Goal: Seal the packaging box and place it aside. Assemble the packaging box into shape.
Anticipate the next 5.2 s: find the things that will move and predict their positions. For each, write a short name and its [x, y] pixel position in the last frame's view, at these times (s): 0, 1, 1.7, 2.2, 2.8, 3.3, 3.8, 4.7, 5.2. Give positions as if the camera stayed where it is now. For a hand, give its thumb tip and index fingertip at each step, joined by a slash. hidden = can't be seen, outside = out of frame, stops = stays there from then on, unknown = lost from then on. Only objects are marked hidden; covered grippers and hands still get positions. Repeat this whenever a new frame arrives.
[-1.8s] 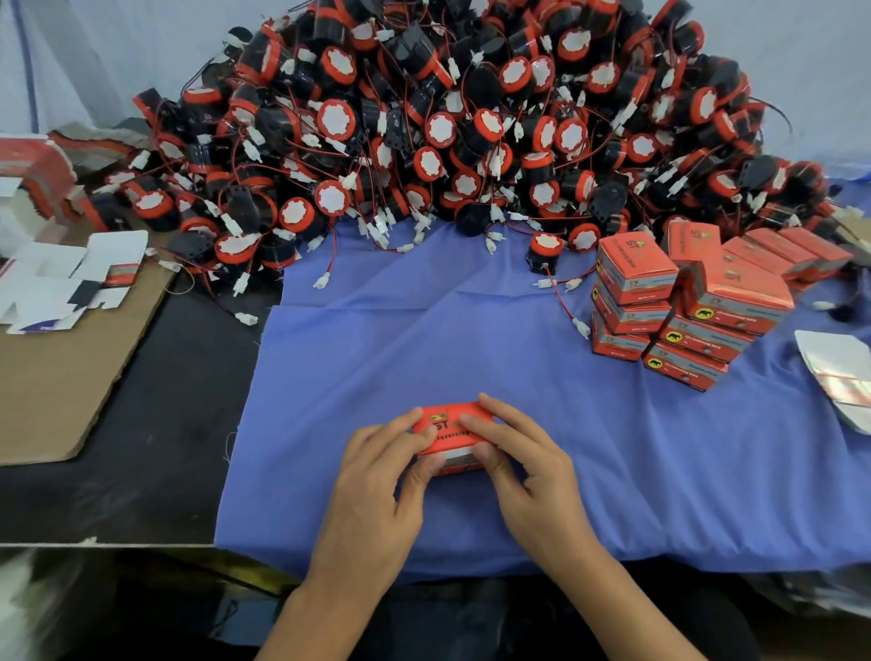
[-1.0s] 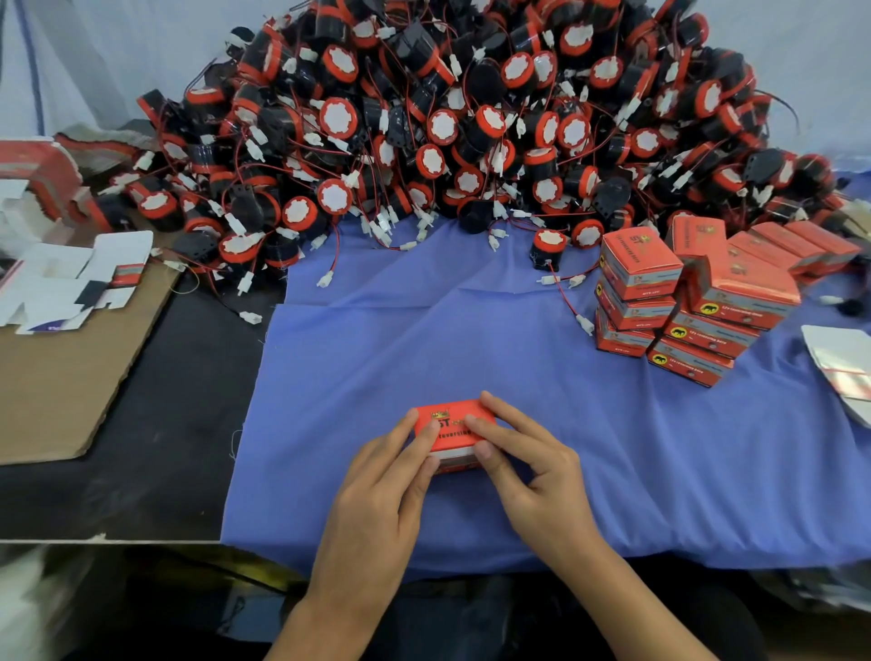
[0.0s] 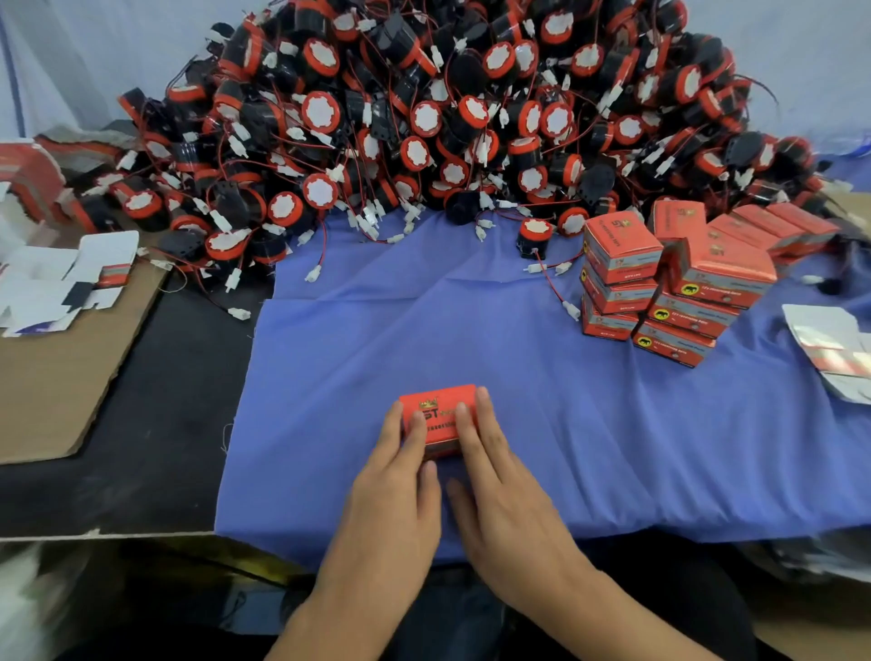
red packaging box: [438, 418] [625, 345] stops
red packaging box: [836, 356] [836, 356] [836, 356] [865, 359] outside [732, 389] [450, 365] [432, 370] [487, 349]
left hand: [424, 455]/[414, 391] [603, 380]/[603, 342] [816, 379]/[831, 373] [839, 365]/[814, 365] [796, 357]/[823, 352] [670, 388]/[701, 348] [392, 394]/[396, 343] [411, 408]/[399, 353] [501, 447]/[438, 338]
right hand: [456, 480]/[464, 405] [627, 386]/[656, 332] [855, 391]/outside [850, 390]/[826, 392] outside [732, 434]/[806, 369] [459, 411]/[485, 344] [461, 390]/[457, 350] [494, 344]/[455, 362]

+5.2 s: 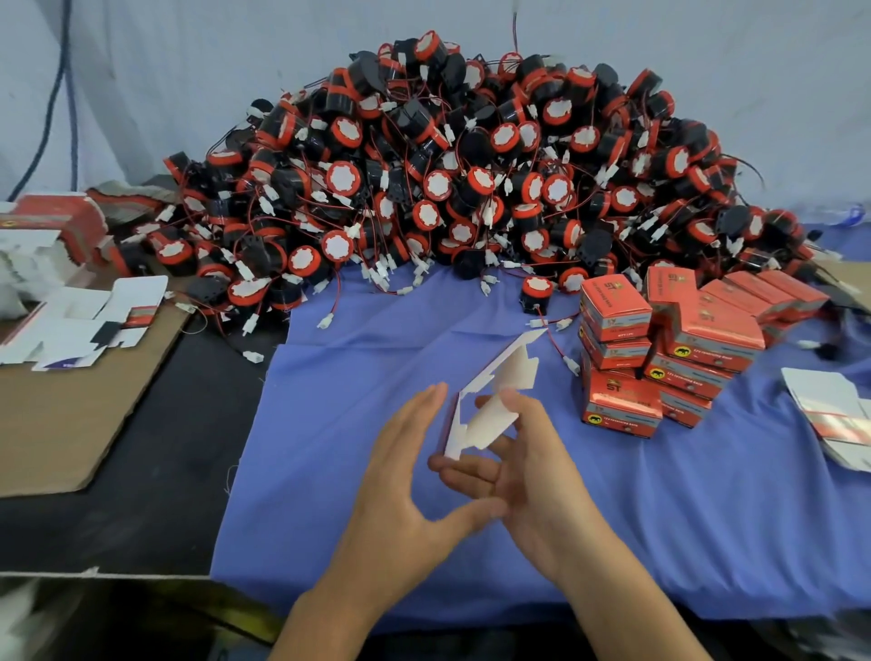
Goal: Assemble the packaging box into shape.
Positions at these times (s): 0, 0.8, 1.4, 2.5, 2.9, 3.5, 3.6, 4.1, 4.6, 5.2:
red packaging box: [487, 402] [461, 429] [473, 445] [462, 476] [486, 483] [479, 471] [480, 472] [470, 472] [490, 490] [489, 478]
left hand: [497, 501]/[440, 391] [490, 490]/[461, 391] [444, 404]/[473, 398] [374, 406]/[454, 402] [446, 412]/[486, 393] [455, 434]/[479, 420] [462, 436]/[486, 425] [463, 432]/[481, 432] [475, 451]/[509, 451] [493, 485]/[518, 426]
right hand: [492, 399]/[456, 414] [483, 461]/[467, 396] [495, 437]/[474, 397] [485, 467]/[451, 431] [508, 468]/[448, 419] [519, 432]/[493, 404] [504, 431]/[487, 412] [507, 457]/[534, 469] [482, 475]/[521, 489] [485, 485]/[514, 428]

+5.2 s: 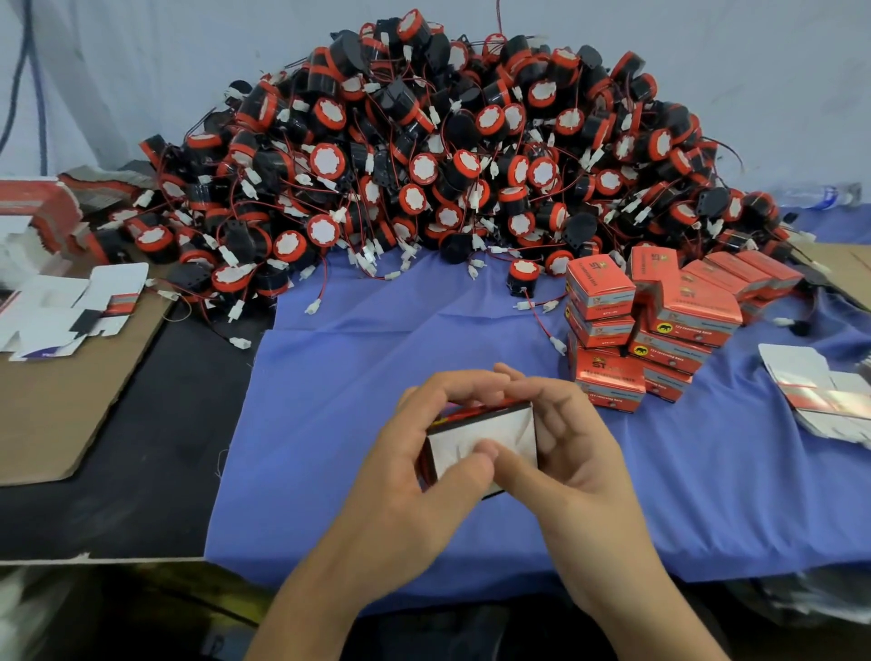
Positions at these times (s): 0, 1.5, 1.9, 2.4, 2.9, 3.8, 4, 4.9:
red packaging box: [479, 447] [474, 441] [468, 447] [479, 462] [477, 470] [480, 459] [476, 453] [449, 442]
left hand: [483, 452]/[507, 395] [453, 438]/[456, 409] [453, 447]/[426, 374] [473, 460]/[413, 358] [455, 465]/[404, 367] [461, 524]/[385, 367] [456, 525]/[394, 368] [425, 465]/[394, 414]
right hand: [476, 455]/[503, 399] [510, 411]/[491, 390] [516, 412]/[479, 398] [531, 413]/[488, 408] [473, 466]/[470, 418] [513, 462]/[497, 419] [507, 465]/[517, 373] [452, 514]/[483, 418]

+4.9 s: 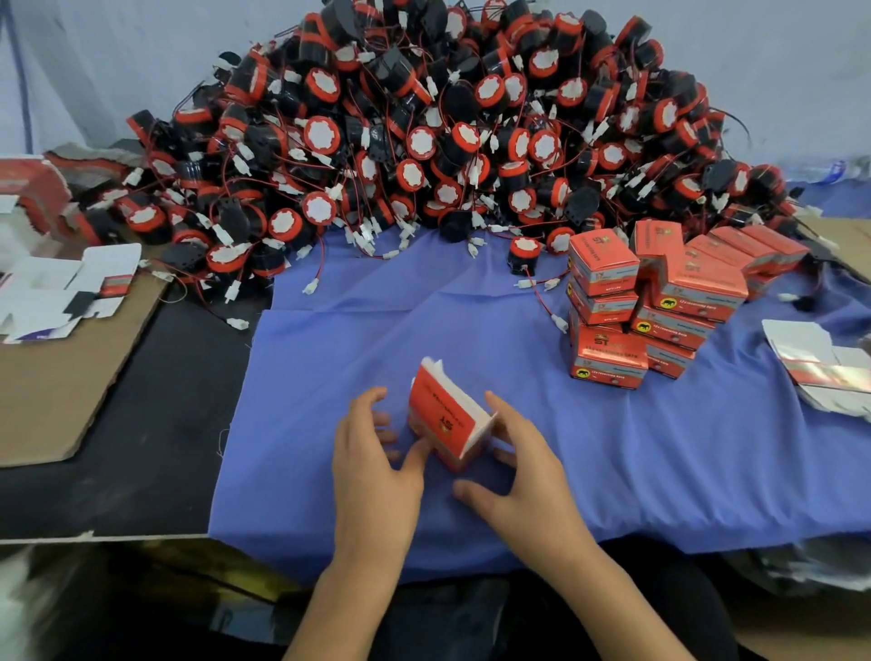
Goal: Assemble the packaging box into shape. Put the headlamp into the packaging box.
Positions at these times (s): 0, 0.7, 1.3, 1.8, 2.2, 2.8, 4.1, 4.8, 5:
red packaging box: [450, 420] [461, 428] [436, 417] [436, 417] [436, 417] [436, 417] [435, 403] [432, 394] [432, 389]
red and black wired headlamp: [524, 255] [524, 255] [524, 255] [524, 255] [498, 254] [416, 285] [425, 401] [422, 390] [432, 394]
left hand: [426, 442]/[395, 392] [419, 411]/[411, 378] [348, 307]/[345, 284] [481, 265]/[492, 235] [494, 267]/[496, 244] [440, 306]/[418, 256] [422, 412]/[416, 412] [433, 409]/[430, 398] [435, 396]/[424, 387]
right hand: [454, 489]/[485, 394] [504, 392]/[512, 358] [511, 333]/[513, 308] [508, 265]/[543, 252] [497, 264]/[506, 235] [480, 308]/[476, 295] [497, 365]/[470, 362] [457, 374]/[449, 365] [471, 381]/[467, 374]

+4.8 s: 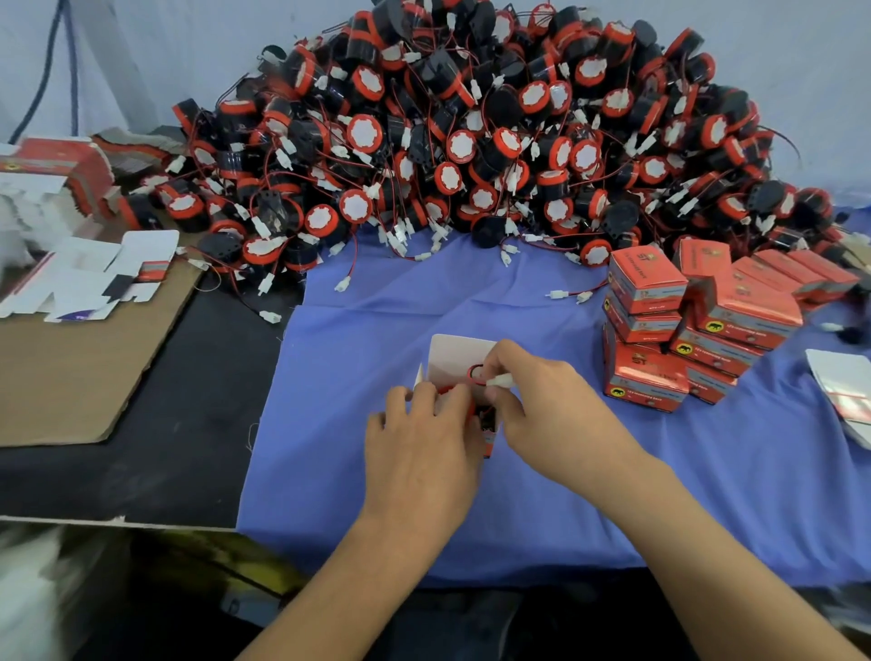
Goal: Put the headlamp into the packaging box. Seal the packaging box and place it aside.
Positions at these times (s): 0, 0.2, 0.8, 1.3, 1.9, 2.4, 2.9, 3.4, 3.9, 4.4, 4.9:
red packaging box: [460, 402] [461, 396] [451, 411] [452, 397] [455, 395] [451, 397] [452, 397] [459, 414] [462, 421] stops
left hand: [468, 420]/[464, 407] [470, 406]/[459, 396] [459, 437]/[464, 432] [460, 446]/[447, 409] [451, 444]/[418, 415] [465, 440]/[427, 419] [450, 445]/[428, 409] [454, 435]/[429, 407] [450, 421]/[455, 416] [453, 430]/[419, 408] [453, 423]/[452, 391]
right hand: [495, 386]/[487, 376] [509, 394]/[506, 386] [482, 382]/[470, 381] [455, 413]/[444, 403] [425, 410]/[434, 424] [439, 388]/[435, 401] [445, 406]/[425, 420] [495, 409]/[492, 383] [496, 416]/[477, 396] [492, 427]/[480, 403] [482, 424]/[473, 391]

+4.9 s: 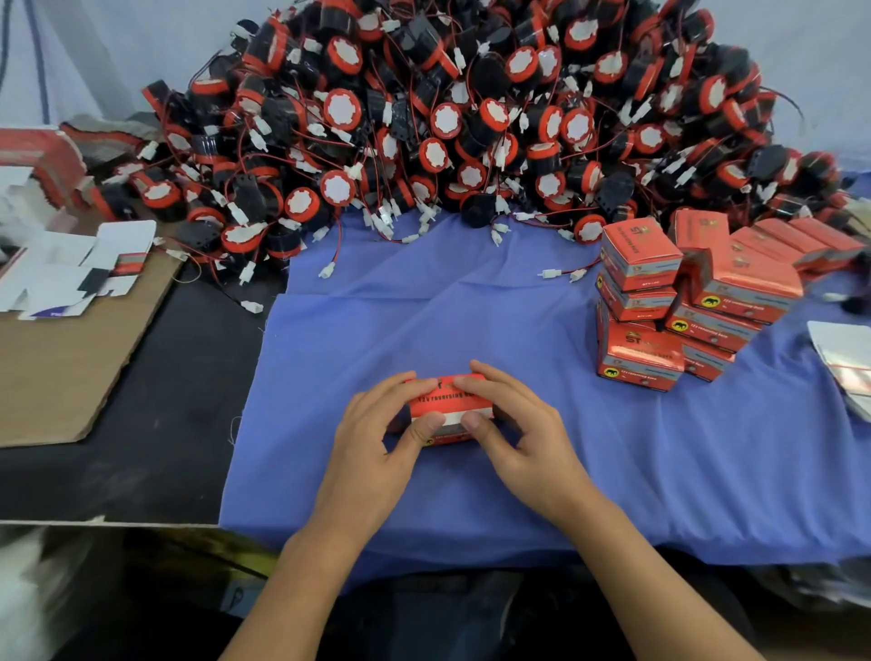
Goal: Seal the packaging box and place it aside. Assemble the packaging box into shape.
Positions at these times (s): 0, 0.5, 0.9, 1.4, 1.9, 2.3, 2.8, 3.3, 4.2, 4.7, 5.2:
red packaging box: [449, 409] [444, 410] [451, 407] [452, 403] [456, 396] [608, 337] [653, 329] stops
red packaging box: [848, 373] [848, 373] [848, 373] [848, 373] [848, 373] [848, 373] [848, 373] [848, 373] outside [806, 414] [605, 466]
left hand: [437, 411]/[437, 378] [425, 429]/[426, 393] [429, 420]/[437, 412] [428, 433]/[429, 418] [429, 421]/[439, 404] [567, 365]/[581, 323] [628, 391]/[654, 359] [845, 408]/outside [832, 386]/[850, 353] [685, 460]/[702, 363] [598, 540]/[555, 353]
right hand: [469, 410]/[459, 377] [474, 416]/[458, 384] [486, 411]/[484, 404] [485, 414]/[484, 410] [482, 412]/[489, 384] [642, 369]/[667, 337] [715, 393]/[767, 350] [860, 408]/outside [868, 413]/outside [709, 476]/[736, 428] [582, 457]/[557, 445]

